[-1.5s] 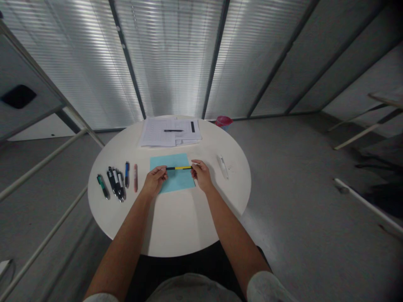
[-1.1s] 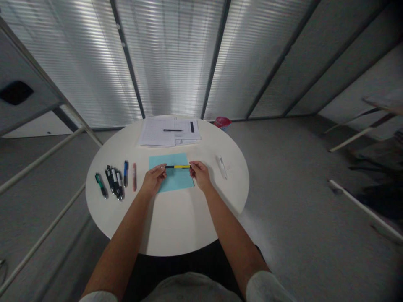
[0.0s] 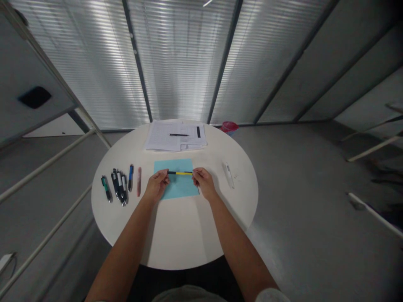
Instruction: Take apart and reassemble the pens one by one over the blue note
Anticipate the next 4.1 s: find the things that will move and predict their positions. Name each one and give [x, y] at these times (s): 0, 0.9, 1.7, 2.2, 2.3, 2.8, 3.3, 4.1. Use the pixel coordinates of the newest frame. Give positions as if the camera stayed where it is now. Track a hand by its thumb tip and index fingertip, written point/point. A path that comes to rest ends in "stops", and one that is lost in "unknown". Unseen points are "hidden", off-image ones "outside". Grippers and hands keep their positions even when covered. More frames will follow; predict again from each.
right hand: [194, 173]/[194, 171] [193, 174]/[193, 172] [192, 174]/[192, 172] [192, 174]/[190, 171] [191, 174]/[190, 171] [190, 175]/[188, 174] [187, 176]/[186, 174] [189, 170]/[187, 171]

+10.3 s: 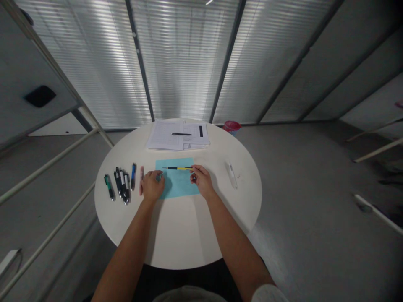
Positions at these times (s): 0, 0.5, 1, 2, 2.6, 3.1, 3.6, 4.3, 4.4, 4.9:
yellow pen with black grip: [181, 169] [179, 170] [180, 170] [192, 167] [194, 169] [197, 168] [194, 166] [183, 170] stops
thin ink refill: [166, 168] [166, 172] [165, 171] [160, 166] [163, 168] [163, 168] [163, 168] [175, 175] stops
left hand: [164, 177]/[163, 173] [168, 174]/[166, 173] [162, 171]/[162, 171] [154, 168]/[152, 168] [157, 169]/[156, 169] [158, 169]/[157, 169] [158, 169]/[156, 169] [169, 174]/[167, 174] [169, 174]/[168, 174] [165, 171]/[164, 173]
right hand: [193, 169]/[192, 167] [192, 169]/[191, 168] [193, 168]/[191, 168] [205, 162]/[203, 163] [204, 164]/[203, 164] [209, 163]/[208, 164] [200, 169]/[200, 166] [185, 177]/[183, 174] [182, 178]/[181, 177] [184, 177]/[184, 177]

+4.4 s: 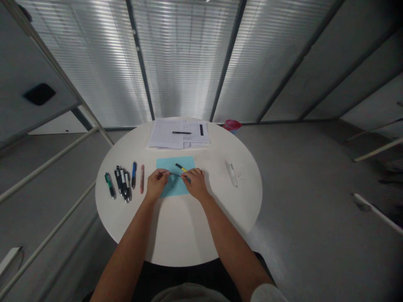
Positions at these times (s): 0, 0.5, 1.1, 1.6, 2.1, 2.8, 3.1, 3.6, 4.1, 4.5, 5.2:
yellow pen with black grip: [184, 169] [184, 171] [184, 170] [183, 171] [184, 171] [184, 171] [184, 171] [185, 170] [196, 164] [191, 174] [187, 175]
left hand: [170, 173]/[169, 173] [165, 170]/[165, 172] [175, 177]/[172, 178] [172, 176]/[169, 172] [157, 171]/[156, 170] [150, 171]/[149, 168] stops
right hand: [183, 177]/[181, 176] [185, 175]/[184, 176] [187, 176]/[186, 175] [186, 177]/[185, 176] [197, 169]/[195, 167] [192, 173]/[189, 170] [188, 174]/[186, 172] [187, 174]/[186, 171] [195, 169]/[196, 165] [192, 176]/[189, 172] [187, 177]/[185, 173]

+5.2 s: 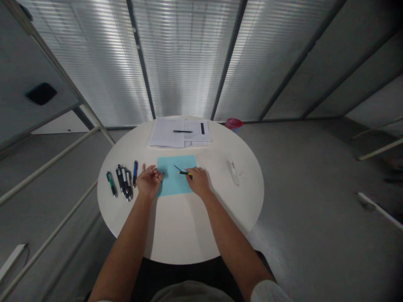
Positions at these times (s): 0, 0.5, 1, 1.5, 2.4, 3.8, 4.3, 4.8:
left hand: [152, 170]/[148, 166] [152, 170]/[147, 165] [152, 170]/[149, 166] [161, 173]/[159, 171] [178, 177]/[176, 175] [173, 171]/[173, 173] [175, 172]/[176, 173] [175, 172]/[177, 170]

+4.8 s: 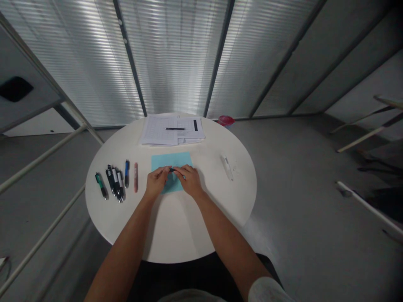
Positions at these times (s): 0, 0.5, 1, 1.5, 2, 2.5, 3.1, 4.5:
yellow pen with black grip: [176, 171] [178, 171] [188, 163] [179, 173] [180, 171] [178, 174] [176, 170] [175, 171]
thin ink refill: hidden hidden [175, 169] [173, 169] [171, 165] [166, 167] [156, 163] [162, 166]
left hand: [169, 169]/[171, 167] [170, 171]/[168, 169] [156, 169]/[159, 168] [156, 169]/[158, 168] [165, 168]/[167, 168] [169, 169]/[170, 172] [157, 163]/[158, 166] [165, 166]/[166, 169]
right hand: [175, 173]/[173, 169] [177, 170]/[174, 167] [186, 165]/[186, 162] [179, 174]/[178, 173] [182, 171]/[177, 169] [177, 173]/[173, 171] [176, 172]/[172, 164] [176, 174]/[169, 167]

